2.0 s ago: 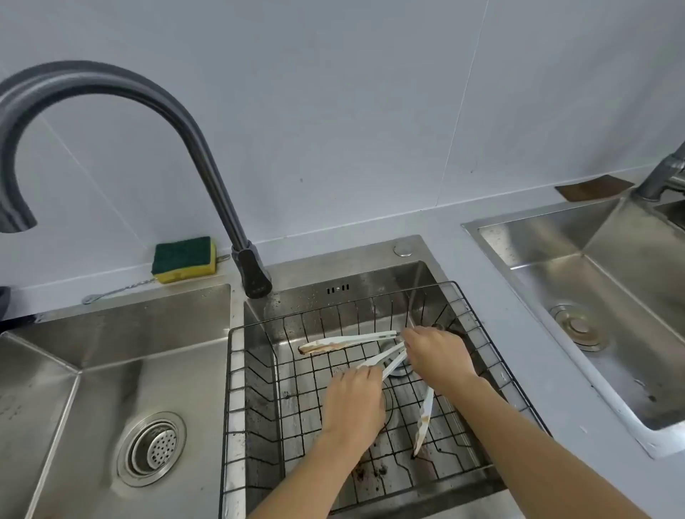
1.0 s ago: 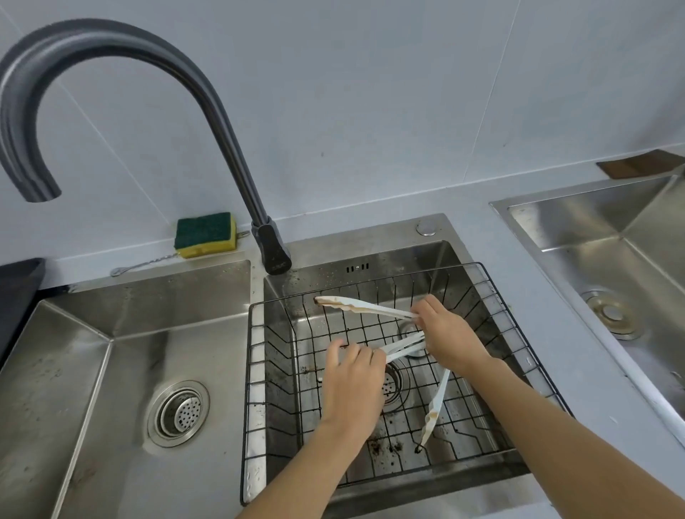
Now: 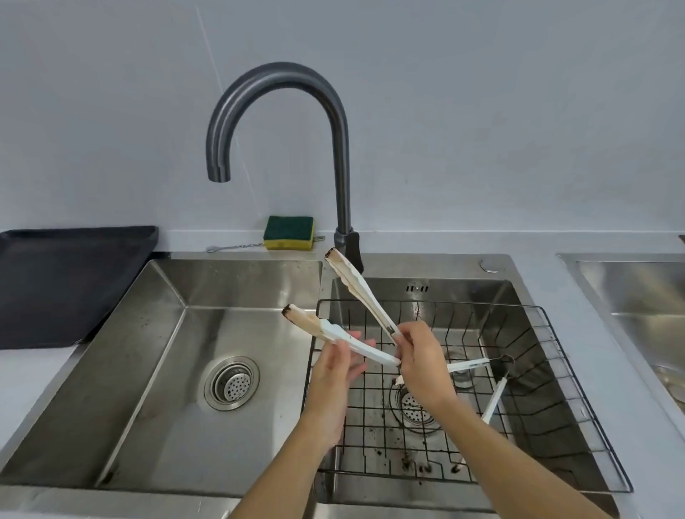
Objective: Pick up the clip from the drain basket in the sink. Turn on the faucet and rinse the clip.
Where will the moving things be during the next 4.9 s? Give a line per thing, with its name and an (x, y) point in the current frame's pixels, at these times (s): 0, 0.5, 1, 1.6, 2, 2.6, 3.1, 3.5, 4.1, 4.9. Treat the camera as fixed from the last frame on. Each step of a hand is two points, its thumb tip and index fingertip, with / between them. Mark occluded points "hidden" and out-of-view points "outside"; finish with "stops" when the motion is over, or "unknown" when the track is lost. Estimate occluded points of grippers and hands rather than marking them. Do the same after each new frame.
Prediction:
white tongs (clip): (359, 346) (255, 322) (230, 299) (235, 272) (246, 281) (250, 281) (240, 287) (233, 293) (227, 298) (221, 299)
left hand: (345, 336)/(365, 335) (232, 306)/(254, 299) (211, 270)/(231, 271) (226, 244)/(237, 246) (238, 253)/(253, 255) (240, 254)/(257, 256) (230, 260)/(245, 264) (222, 266)/(238, 270) (218, 273)/(231, 277) (212, 274)/(224, 278)
right hand: (399, 332)/(393, 337) (293, 328)/(297, 337) (298, 272)/(294, 270) (350, 230)/(362, 231) (351, 227)/(348, 248) (355, 228)/(353, 248) (358, 233)/(354, 248) (358, 238)/(353, 251) (359, 241)/(352, 254) (358, 239)/(369, 250)

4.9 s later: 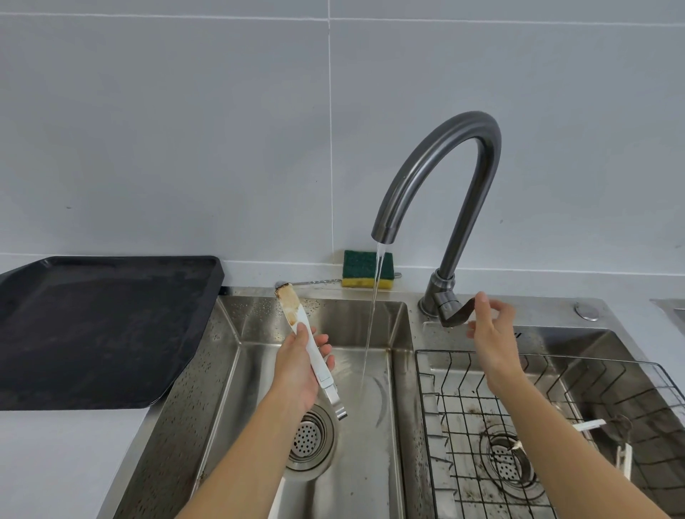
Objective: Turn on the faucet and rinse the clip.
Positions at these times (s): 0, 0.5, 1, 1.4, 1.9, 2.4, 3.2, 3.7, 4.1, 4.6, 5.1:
white tongs (clip): (312, 351) (313, 354) (361, 333) (363, 335) (371, 345) (373, 345) (362, 340) (360, 322) (355, 327) (348, 354) (348, 357)
left hand: (305, 323)/(319, 328) (304, 327)/(318, 331) (365, 323)/(372, 318) (369, 317)/(378, 328) (373, 327)/(387, 317) (378, 327)/(393, 335) (365, 322)/(377, 335) (364, 321)/(371, 339) (359, 322)/(369, 338) (351, 351)/(363, 341) (354, 350)/(356, 345)
right hand: (481, 292)/(479, 300) (389, 316)/(383, 317) (370, 321)/(358, 326) (370, 322)/(358, 325) (372, 305)/(364, 316) (369, 307)/(376, 326) (357, 317)/(360, 313) (362, 307)/(359, 314) (352, 314)/(352, 314) (351, 339)/(352, 337) (356, 331)/(364, 320)

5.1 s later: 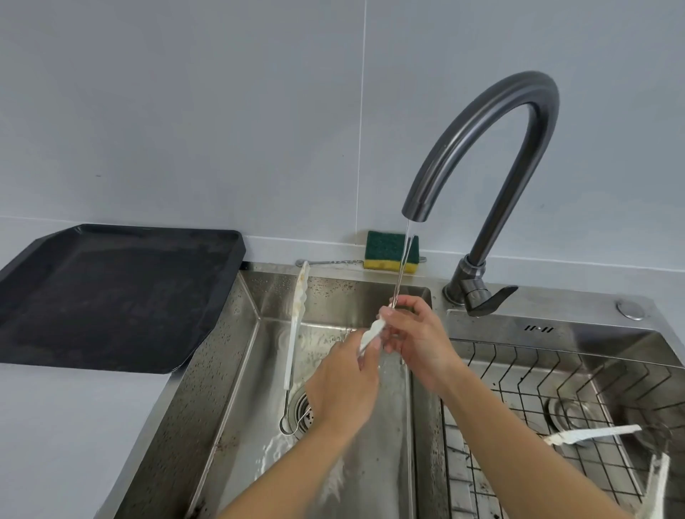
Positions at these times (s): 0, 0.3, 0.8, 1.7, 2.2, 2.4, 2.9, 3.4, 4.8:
white tongs (clip): (367, 339) (368, 333) (374, 329) (379, 343) (396, 307) (383, 300) (360, 312) (376, 346) (414, 361)
left hand: (374, 333)/(376, 328) (372, 321)/(375, 324) (361, 315)/(367, 347) (371, 320)/(392, 327) (403, 284)/(409, 280) (384, 257)/(393, 266) (348, 264)/(367, 276) (350, 302)/(371, 317) (351, 308)/(376, 335)
right hand: (377, 313)/(385, 303) (375, 313)/(386, 296) (377, 308)/(386, 304) (369, 296)/(389, 278) (396, 247)/(399, 243) (407, 261)/(397, 265) (397, 297)/(404, 297) (398, 290)/(407, 306) (409, 296)/(407, 320)

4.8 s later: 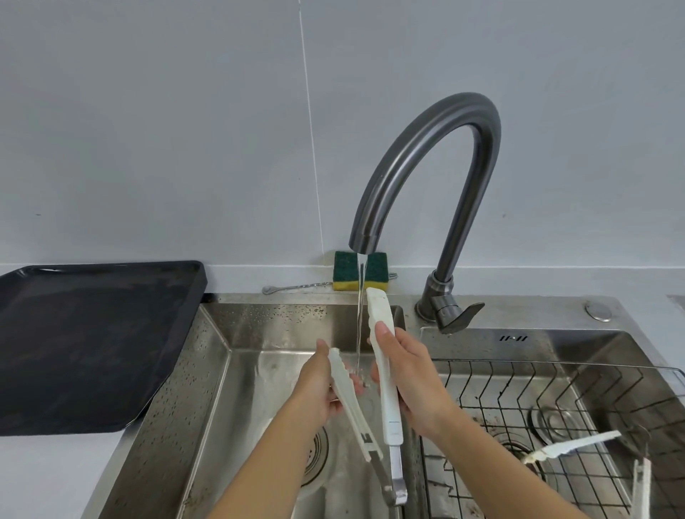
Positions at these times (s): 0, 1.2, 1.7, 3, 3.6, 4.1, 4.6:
white tongs (clip): (387, 391) (350, 358) (354, 365) (365, 353) (358, 351) (339, 385) (353, 384)
left hand: (321, 336)/(349, 363) (343, 361)/(357, 361) (345, 358)/(355, 372) (373, 346)/(374, 346) (371, 345)/(361, 346) (330, 312)/(359, 343) (360, 315)/(361, 329)
right hand: (374, 324)/(374, 351) (328, 331)/(333, 323) (341, 302)/(342, 314) (371, 300)/(366, 313) (356, 294)/(359, 318) (345, 299)/(345, 321) (398, 295)/(421, 273)

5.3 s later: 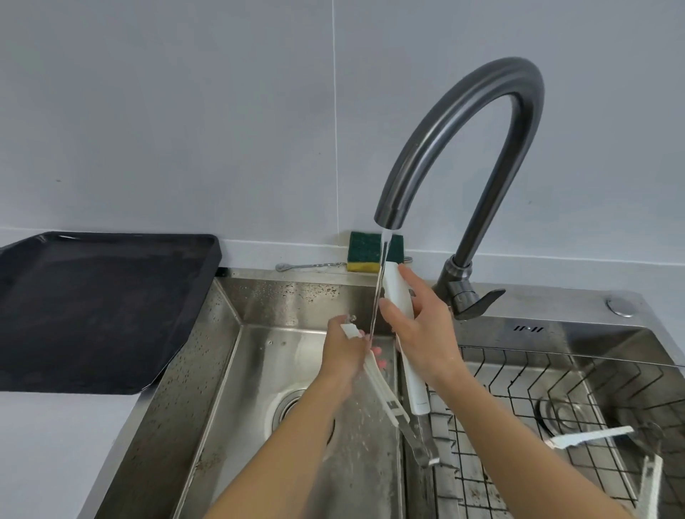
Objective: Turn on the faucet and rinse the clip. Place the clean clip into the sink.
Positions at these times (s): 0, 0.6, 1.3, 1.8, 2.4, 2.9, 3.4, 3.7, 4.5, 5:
white tongs (clip): (398, 375) (367, 360) (361, 390) (305, 451) (337, 484) (328, 490) (336, 502) (348, 484) stops
left hand: (364, 337)/(355, 320) (322, 300)/(329, 304) (343, 283)/(356, 298) (253, 375)/(266, 382) (309, 485)/(326, 449) (299, 505)/(308, 503) outside/(320, 517) (337, 482)/(333, 457) (591, 448)/(569, 429) (573, 434)/(572, 421)
right hand: (379, 297)/(396, 260) (351, 327)/(354, 320) (356, 360)/(355, 367) (333, 431)/(336, 437) (335, 440)/(340, 431) (325, 453)/(319, 432) (325, 471)/(322, 443) (336, 428)/(339, 412) (617, 419)/(615, 422) (646, 449)/(638, 443)

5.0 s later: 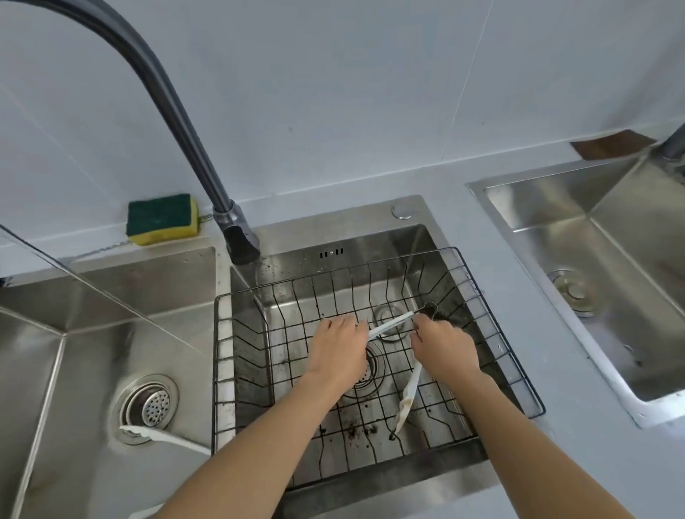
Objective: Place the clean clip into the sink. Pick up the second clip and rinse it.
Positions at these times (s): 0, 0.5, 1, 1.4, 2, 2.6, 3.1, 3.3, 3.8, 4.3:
white tongs (clip): (398, 322) (385, 319) (381, 311) (370, 265) (306, 310) (179, 352) (161, 312) (168, 312) (140, 310) (151, 310)
left hand: (358, 335)/(363, 324) (347, 346)/(357, 342) (363, 326)/(350, 313) (279, 295)/(291, 305) (316, 352)/(312, 330) (157, 347)/(160, 339) (131, 299)/(134, 289) (143, 292)/(148, 284) (123, 293)/(135, 293) (129, 313)/(138, 309)
right hand: (417, 326)/(418, 323) (395, 311)/(385, 302) (406, 313)/(401, 306) (397, 266)/(401, 265) (325, 297)/(333, 303) (212, 340)/(218, 354) (185, 332)/(182, 342) (178, 329)/(175, 340) (98, 299)/(101, 292) (105, 272)/(129, 295)

